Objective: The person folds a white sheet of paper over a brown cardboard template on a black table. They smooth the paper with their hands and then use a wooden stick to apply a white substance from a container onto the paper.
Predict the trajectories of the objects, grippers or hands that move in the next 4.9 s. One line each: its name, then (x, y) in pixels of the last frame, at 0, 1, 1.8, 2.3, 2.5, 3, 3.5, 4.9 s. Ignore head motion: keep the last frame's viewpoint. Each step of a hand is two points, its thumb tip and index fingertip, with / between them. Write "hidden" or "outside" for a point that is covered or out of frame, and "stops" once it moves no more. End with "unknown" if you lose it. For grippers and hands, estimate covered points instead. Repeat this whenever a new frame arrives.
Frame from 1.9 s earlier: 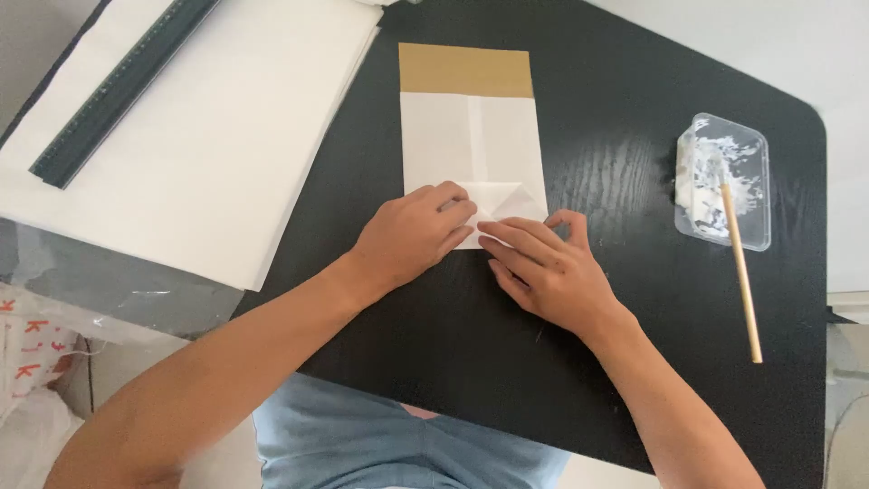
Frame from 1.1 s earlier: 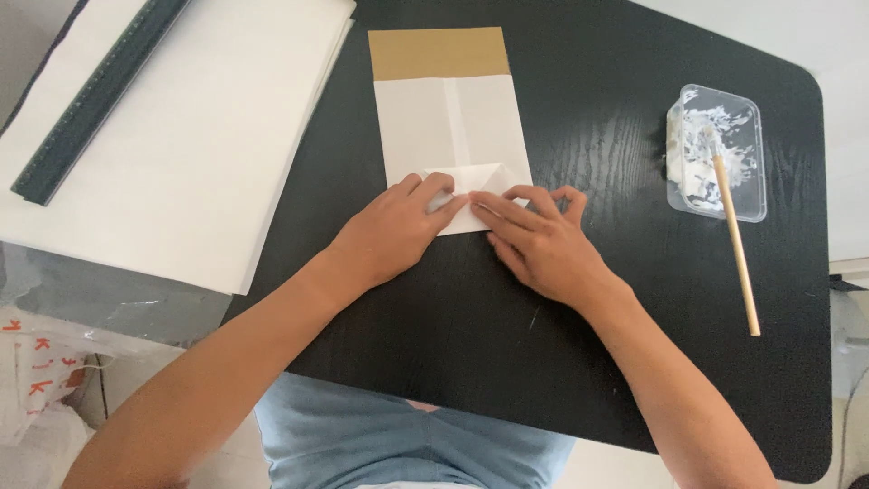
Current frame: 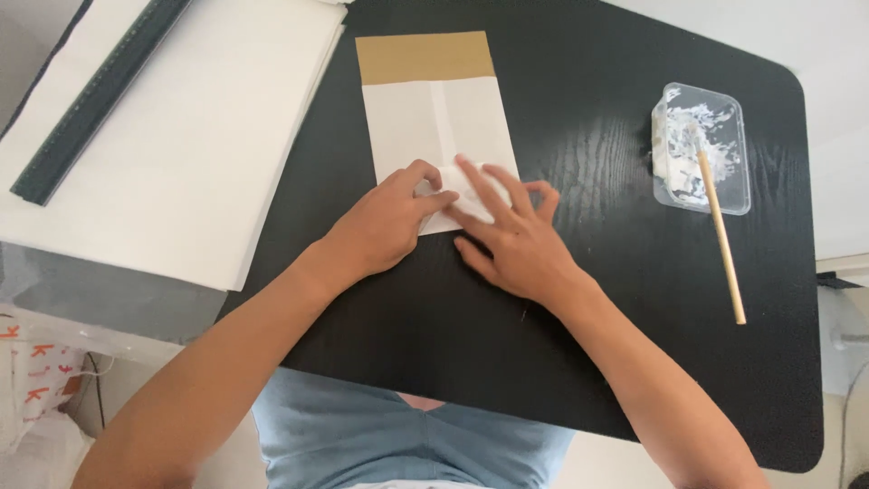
brown cardboard template: (425, 60) (425, 60) (425, 60) (425, 60) (425, 60) (425, 60) (425, 60) (447, 212)
folded white paper bag: (441, 152) (439, 164) (439, 165) (437, 169) (431, 167) (435, 159) (438, 164) (447, 317)
left hand: (427, 203)/(450, 202) (445, 220)/(437, 208) (440, 218)/(445, 210) (445, 216)/(446, 201) (448, 209)/(454, 187) (443, 205)/(441, 176) (449, 216)/(448, 194) (440, 425)/(448, 400)
right hand: (458, 238)/(448, 209) (466, 216)/(477, 170) (484, 222)/(479, 200) (471, 224)/(465, 190) (469, 224)/(465, 186) (463, 219)/(475, 176) (465, 215)/(468, 192) (484, 418)/(463, 390)

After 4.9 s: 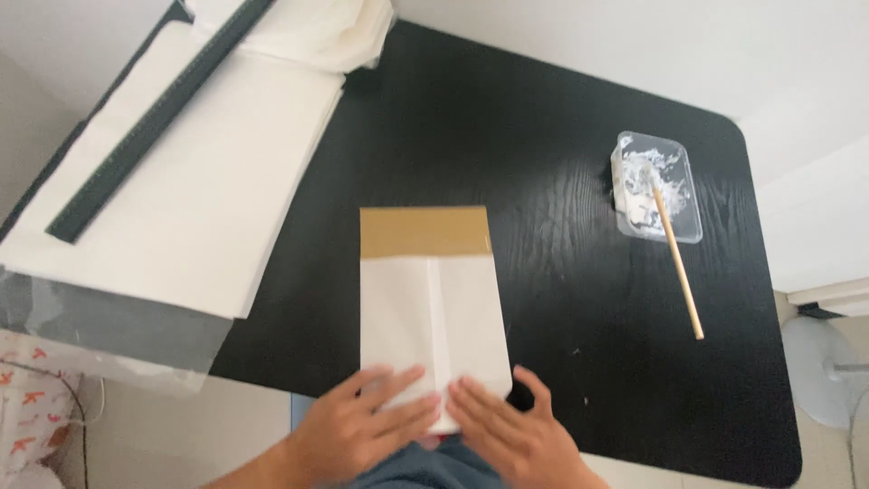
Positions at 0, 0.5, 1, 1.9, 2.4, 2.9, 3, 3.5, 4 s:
brown cardboard template: (425, 235) (442, 252) (453, 241) (386, 191) (375, 177) (356, 186) (369, 204) (439, 249) (438, 249)
folded white paper bag: (433, 337) (460, 348) (473, 328) (483, 273) (460, 246) (483, 269) (516, 289) (692, 256) (505, 170)
long dark ruler: (163, 111) (163, 111) (163, 111) (163, 111) (163, 111) (163, 111) (163, 111) (163, 111) (164, 83)
left hand: (428, 438)/(435, 414) (421, 481)/(462, 429) (455, 424)/(477, 395) (395, 150)/(378, 174) (357, 126)/(341, 160) (285, 92)/(263, 138) (274, 93)/(248, 141) (382, 194)/(381, 181) (207, 105)/(165, 68)
right hand: (470, 433)/(449, 406) (523, 443)/(491, 423) (546, 399)/(509, 390) (595, 320)/(602, 267) (524, 306)/(517, 293) (545, 330)/(539, 320) (581, 340)/(572, 322) (775, 329)/(807, 321) (594, 180)/(594, 171)

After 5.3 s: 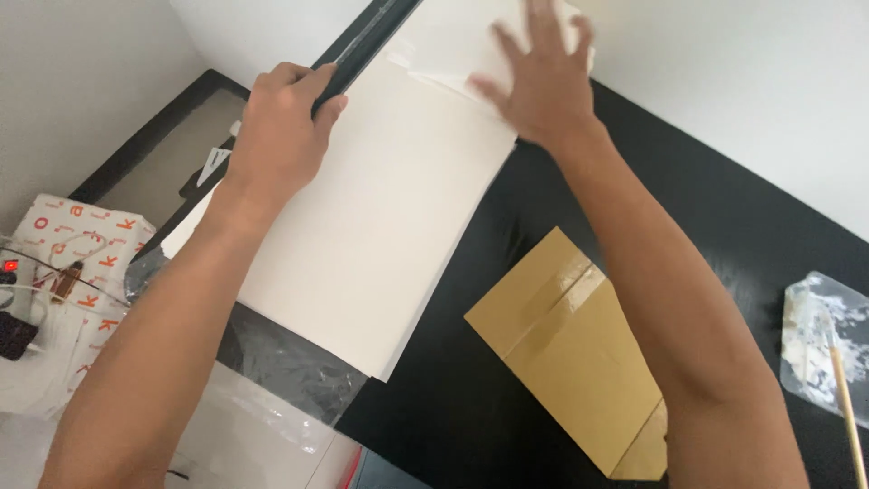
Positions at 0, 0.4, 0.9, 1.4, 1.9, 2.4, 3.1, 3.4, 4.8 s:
brown cardboard template: (591, 353) (591, 353) (591, 353) (591, 353) (591, 353) (591, 353) (667, 427) (663, 419) outside
long dark ruler: (333, 75) (338, 69) (364, 112) stops
white sheet of paper: (369, 211) (369, 211) (369, 211) (369, 211) (390, 259) (459, 344) (565, 328) (560, 331) (579, 357)
left hand: (336, 102)/(330, 68) (337, 103)/(331, 66) (360, 131)/(367, 103) (363, 138)/(366, 117) (359, 132)/(367, 110) (514, 272)/(519, 240) (677, 372)/(664, 321) (666, 377)/(654, 321) (627, 374)/(636, 377)
right hand: (475, 78)/(497, 21) (456, 77)/(488, 38) (449, 73)/(506, 23) (375, 402)/(352, 323) (425, 377)/(393, 350) (551, 486)/(546, 434) (666, 443)/(724, 377) (669, 459)/(713, 396) outside

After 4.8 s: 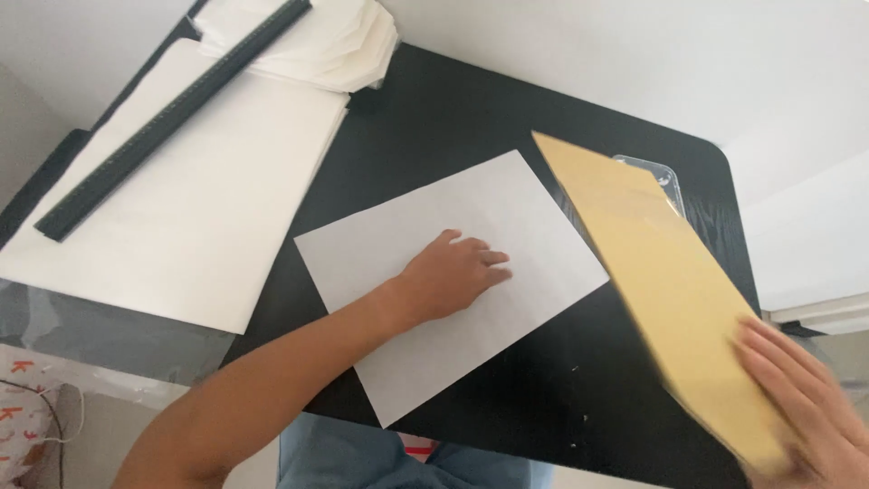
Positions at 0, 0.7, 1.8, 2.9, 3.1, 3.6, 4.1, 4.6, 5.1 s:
brown cardboard template: (661, 292) (473, 222) (474, 230) stops
white sheet of paper: (445, 278) (472, 289) (470, 288) (470, 288) (471, 279) (475, 268) stops
left hand: (483, 278)/(496, 281) (416, 226)/(410, 219) (431, 216)/(420, 226) (433, 230)/(423, 218) (425, 220)/(426, 207) (423, 208)/(429, 188) (422, 214)/(427, 195) (423, 214)/(428, 194) (418, 212)/(420, 186)
right hand: (778, 432)/(744, 355) (501, 295)/(497, 253) (539, 257)/(537, 245) stops

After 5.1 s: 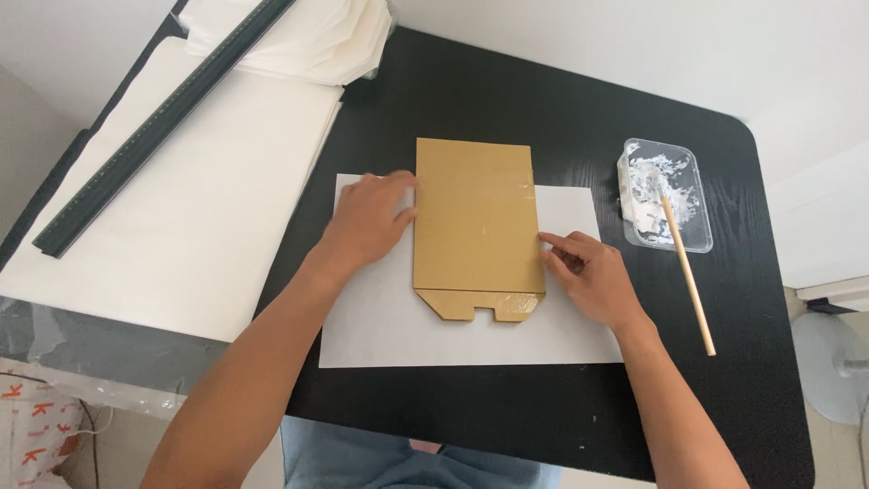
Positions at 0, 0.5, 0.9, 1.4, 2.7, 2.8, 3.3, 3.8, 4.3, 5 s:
left hand: (411, 211)/(414, 183) (390, 204)/(366, 175) (408, 219)/(408, 202) (415, 224)/(414, 205) (412, 213)/(420, 204) (412, 213)/(419, 206) (411, 214)/(417, 209) (393, 208)/(360, 173) (389, 206)/(363, 159) (410, 212)/(365, 220)

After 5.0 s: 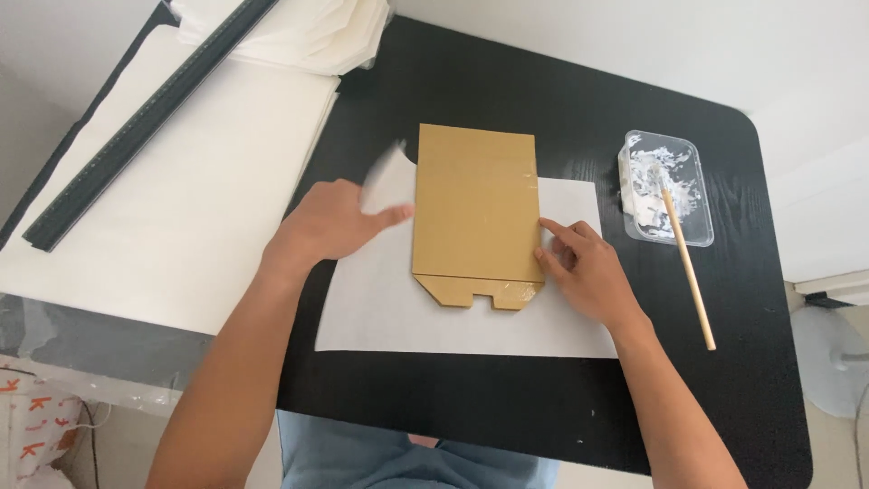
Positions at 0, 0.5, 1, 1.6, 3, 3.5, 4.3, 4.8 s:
brown cardboard template: (477, 215) (477, 215) (477, 215) (507, 224) stops
white sheet of paper: (466, 264) (471, 266) (480, 265) (484, 270) stops
left hand: (408, 205)/(363, 213) (421, 195)/(436, 208) (433, 218)/(434, 187) (437, 232)/(432, 197) (457, 241)/(449, 204) (459, 238)/(454, 204) (466, 239)/(466, 206) (410, 236)/(420, 211)
right hand: (543, 252)/(544, 225) (543, 255)/(545, 227) (540, 253)/(544, 228) (539, 259)/(542, 235) (537, 259)/(538, 233) (537, 260)/(538, 237) (514, 267)/(481, 249) (516, 268)/(477, 245)

